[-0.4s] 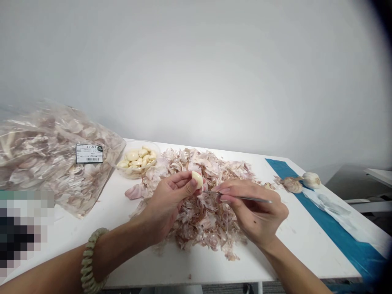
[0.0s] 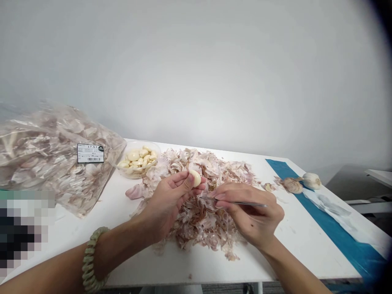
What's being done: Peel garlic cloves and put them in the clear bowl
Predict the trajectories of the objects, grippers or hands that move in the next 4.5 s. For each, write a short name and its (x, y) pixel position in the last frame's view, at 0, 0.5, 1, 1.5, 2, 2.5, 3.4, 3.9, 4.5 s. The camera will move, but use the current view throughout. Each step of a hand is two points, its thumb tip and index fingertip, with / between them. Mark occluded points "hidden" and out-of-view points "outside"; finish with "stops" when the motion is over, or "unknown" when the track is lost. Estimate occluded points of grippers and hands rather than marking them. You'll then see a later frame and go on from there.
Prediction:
pale garlic clove: (195, 177) (196, 176) (194, 174) (195, 174) (175, 148) hidden hidden hidden hidden
metal tweezers: (236, 203) (245, 179) (231, 168) (232, 171) (232, 166) (224, 171) (223, 173) (205, 177) (224, 175)
left hand: (198, 174)/(203, 178) (195, 173)/(203, 177) (199, 178)/(196, 164) (201, 181)/(198, 165) (178, 156)/(177, 140) (129, 152)/(141, 149) (169, 166)/(174, 158) (186, 187)/(189, 176) (167, 182)/(195, 179)
right hand: (220, 201)/(217, 202) (232, 178)/(231, 177) (222, 170)/(217, 168) (227, 167)/(221, 172) (232, 163)/(221, 165) (227, 166)/(215, 169) (225, 169)/(214, 173) (213, 180)/(201, 175) (227, 168)/(215, 177)

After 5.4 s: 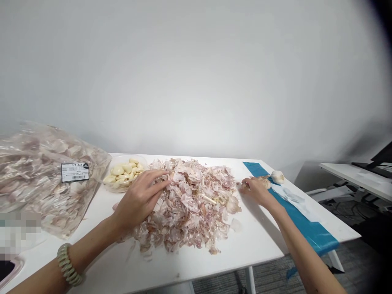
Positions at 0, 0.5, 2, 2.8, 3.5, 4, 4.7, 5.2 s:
garlic clove with pinkish skin: (241, 187) (229, 165) (178, 184) (180, 185) (184, 182) (178, 181) (175, 184) (174, 186)
left hand: (161, 188)/(172, 183) (165, 191)/(175, 183) (181, 192)/(179, 175) (181, 193)/(181, 179) (179, 188)/(184, 176) (179, 189)/(177, 179) (181, 190)/(176, 178) (181, 194)/(176, 181)
right hand: (239, 186)/(243, 186) (226, 166)/(228, 161) (182, 190)/(180, 183) (180, 195)/(180, 178) (187, 190)/(184, 170) (183, 191)/(182, 173) (199, 184)/(196, 184) (199, 192)/(193, 182)

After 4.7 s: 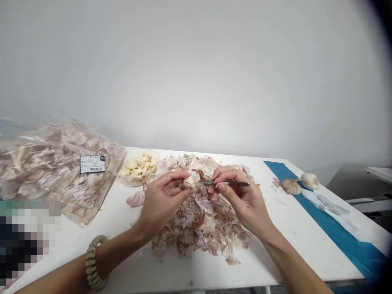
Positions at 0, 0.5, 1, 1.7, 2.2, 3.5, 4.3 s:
metal tweezers: (224, 183) (222, 190) (221, 191) (227, 192) (229, 187) (218, 191) (220, 199)
garlic clove with pinkish skin: (190, 182) (189, 184) (190, 188) (195, 192) (194, 190) (187, 181) (187, 185)
left hand: (196, 190)/(191, 176) (196, 194)/(191, 178) (197, 196)/(191, 186) (198, 198)/(197, 189) (195, 192)/(198, 184) (195, 189)/(189, 176) (194, 192)/(186, 183)
right hand: (218, 185)/(214, 184) (217, 193)/(211, 182) (216, 194)/(209, 184) (222, 193)/(215, 186) (224, 189)/(220, 182) (214, 194)/(210, 187) (213, 199)/(209, 191)

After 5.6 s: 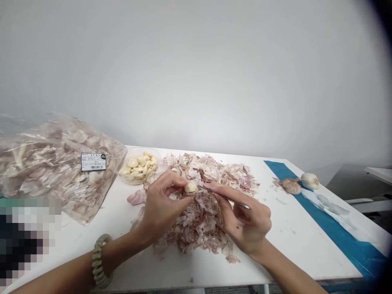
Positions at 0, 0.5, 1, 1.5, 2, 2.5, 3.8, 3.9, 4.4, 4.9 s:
metal tweezers: (223, 195) (221, 196) (224, 193) (233, 187) (228, 181) (225, 182) (228, 187) (227, 188) (224, 191) (225, 192)
garlic clove with pinkish skin: (191, 188) (191, 188) (191, 189) (192, 190) (188, 179) (183, 178) (192, 180) (193, 180) (194, 180) (195, 182)
left hand: (193, 193)/(188, 190) (196, 194)/(188, 191) (193, 194)/(188, 191) (193, 197)/(192, 191) (195, 186)/(191, 174) (189, 182)/(182, 172) (196, 186)/(198, 171) (196, 186)/(199, 172) (192, 186)/(193, 168) (194, 188)/(198, 173)
right hand: (219, 197)/(213, 187) (218, 199)/(212, 191) (217, 194)/(214, 187) (226, 188)/(226, 179) (223, 184)/(220, 177) (225, 182)/(220, 176) (221, 191)/(216, 182) (220, 192)/(216, 184) (220, 195)/(213, 187) (221, 195)/(215, 187)

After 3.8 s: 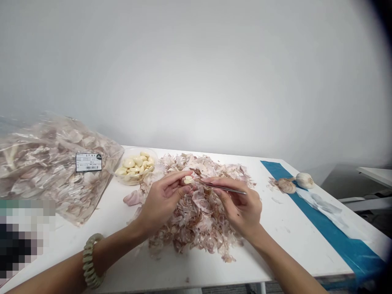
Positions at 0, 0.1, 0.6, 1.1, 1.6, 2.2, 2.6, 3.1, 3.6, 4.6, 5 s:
metal tweezers: (223, 187) (222, 188) (219, 191) (221, 192) (225, 191) (221, 192) (217, 199) (216, 201) (213, 192) (223, 192) (220, 194)
garlic clove with pinkish skin: (188, 180) (189, 180) (190, 180) (192, 182) (192, 182) (186, 176) (181, 173) (177, 171) (182, 173) (189, 179) (191, 181)
left hand: (192, 186)/(195, 172) (191, 186)/(195, 172) (188, 186)/(190, 168) (190, 188)/(194, 173) (193, 188)/(194, 175) (189, 181)/(188, 171) (184, 174)/(184, 166) (177, 170)/(180, 166) (185, 180)/(181, 169) (191, 186)/(189, 173) (192, 188)/(190, 174)
right hand: (217, 191)/(211, 182) (216, 192)/(211, 184) (216, 195)/(208, 187) (217, 195)/(210, 187) (218, 194)/(213, 187) (217, 194)/(211, 189) (213, 198)/(205, 197) (212, 201)/(201, 199) (211, 194)/(205, 190) (218, 194)/(211, 186) (215, 197)/(209, 189)

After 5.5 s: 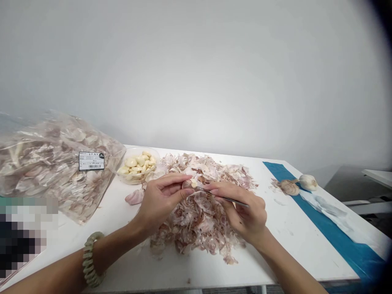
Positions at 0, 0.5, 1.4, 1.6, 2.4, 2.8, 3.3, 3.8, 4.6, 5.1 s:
metal tweezers: (225, 198) (228, 198) (222, 205) (221, 205) (223, 204) (219, 184) (220, 177) (225, 172) (229, 176) (218, 177)
garlic clove with pinkish skin: (194, 183) (196, 185) (187, 177) (185, 177) (172, 164) (181, 171) (186, 175) (187, 175) (191, 177) (190, 178)
left hand: (195, 190)/(192, 177) (196, 191)/(193, 180) (187, 178)/(186, 171) (187, 177)/(187, 171) (171, 165)/(173, 162) (182, 172)/(183, 170) (182, 171)/(185, 173) (190, 181)/(187, 171) (189, 178)/(192, 171) (192, 180)/(191, 174)
right hand: (220, 198)/(212, 193) (223, 198)/(214, 192) (218, 203)/(206, 201) (218, 203)/(206, 205) (219, 202)/(207, 201) (215, 188)/(210, 182) (216, 181)/(212, 175) (224, 172)/(221, 172) (226, 178)/(218, 168) (217, 182)/(212, 177)

